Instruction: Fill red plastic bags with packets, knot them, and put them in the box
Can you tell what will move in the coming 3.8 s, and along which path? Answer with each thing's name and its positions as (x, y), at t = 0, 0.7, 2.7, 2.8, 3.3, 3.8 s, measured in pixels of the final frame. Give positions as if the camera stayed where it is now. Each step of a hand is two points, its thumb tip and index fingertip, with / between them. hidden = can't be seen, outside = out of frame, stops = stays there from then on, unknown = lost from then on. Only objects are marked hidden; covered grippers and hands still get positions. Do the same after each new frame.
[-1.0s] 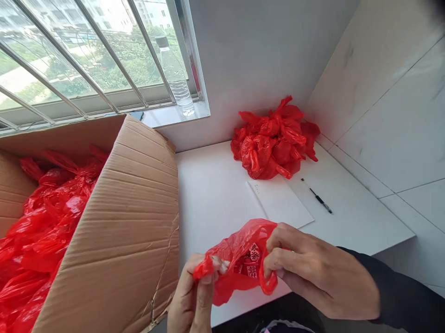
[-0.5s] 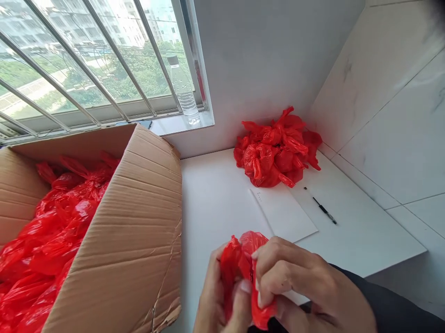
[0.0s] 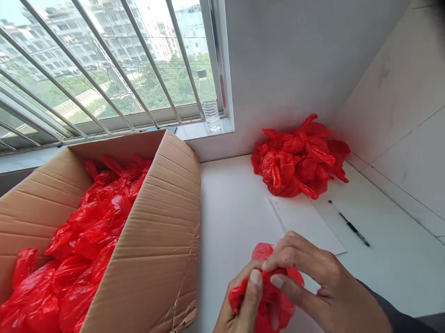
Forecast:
red plastic bag: (270, 291) (264, 287) (262, 275) (257, 273) (250, 269) (249, 266)
left hand: (255, 266)/(272, 268) (253, 280)/(263, 265) (245, 306)/(238, 270) (239, 302)/(236, 271) (251, 298)/(249, 269) (254, 287)/(255, 259)
right hand: (276, 282)/(266, 282) (264, 258)/(248, 255) (277, 240)/(274, 235) (275, 236)/(271, 233) (266, 255)/(262, 234) (263, 263)/(254, 242)

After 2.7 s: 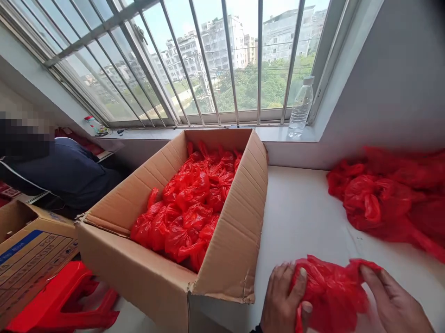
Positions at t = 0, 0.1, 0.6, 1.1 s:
red plastic bag: (332, 294) (326, 289) (320, 279) (313, 277)
left hand: (311, 310)/(305, 272) (301, 303)/(302, 273) (313, 308)/(319, 278) (314, 300)/(324, 273)
right hand: (361, 269)/(351, 262) (361, 264)/(349, 258) (345, 277)/(342, 253) (330, 284)/(325, 256)

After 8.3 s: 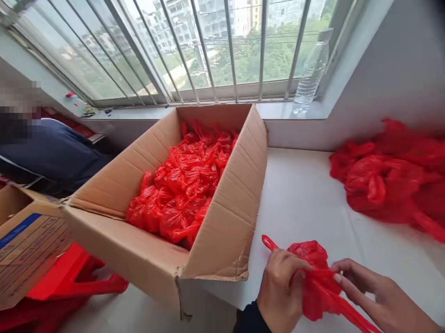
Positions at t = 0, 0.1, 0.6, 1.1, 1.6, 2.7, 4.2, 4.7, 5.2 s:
red plastic bag: (314, 279) (309, 267) (315, 260) (320, 262) (321, 263) (321, 255) (320, 284) (333, 286) (328, 283)
left hand: (304, 272)/(316, 271) (297, 262)/(309, 261) (308, 262)/(309, 262) (314, 263)/(311, 257) (307, 260)/(304, 240) (282, 237)/(281, 230) (340, 278)/(344, 282) (323, 246)/(352, 279) (351, 286)/(334, 269)

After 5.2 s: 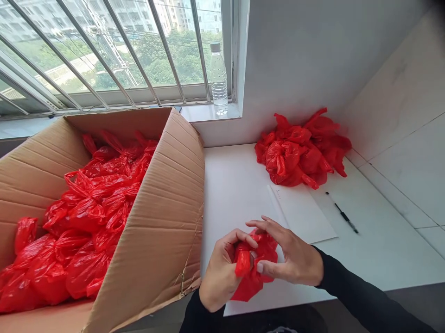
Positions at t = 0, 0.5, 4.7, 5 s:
red plastic bag: hidden hidden (296, 115) (282, 153)
left hand: (264, 260)/(256, 251) (247, 244)/(256, 232) unknown
right hand: (258, 268)/(246, 226) (258, 235)/(254, 243) (304, 107)/(305, 106) (304, 151)/(298, 148)

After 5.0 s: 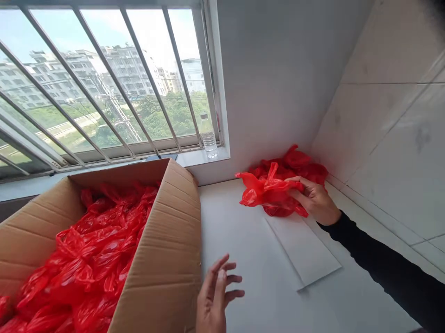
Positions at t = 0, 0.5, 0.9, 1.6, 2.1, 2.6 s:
red plastic bag: (270, 191) (270, 303) (266, 303) (269, 299) stops
right hand: (287, 189)/(282, 186) (290, 296)/(281, 282) (278, 294)/(276, 295) (281, 283)/(281, 287) (288, 272)/(288, 275) (298, 268)/(301, 273)

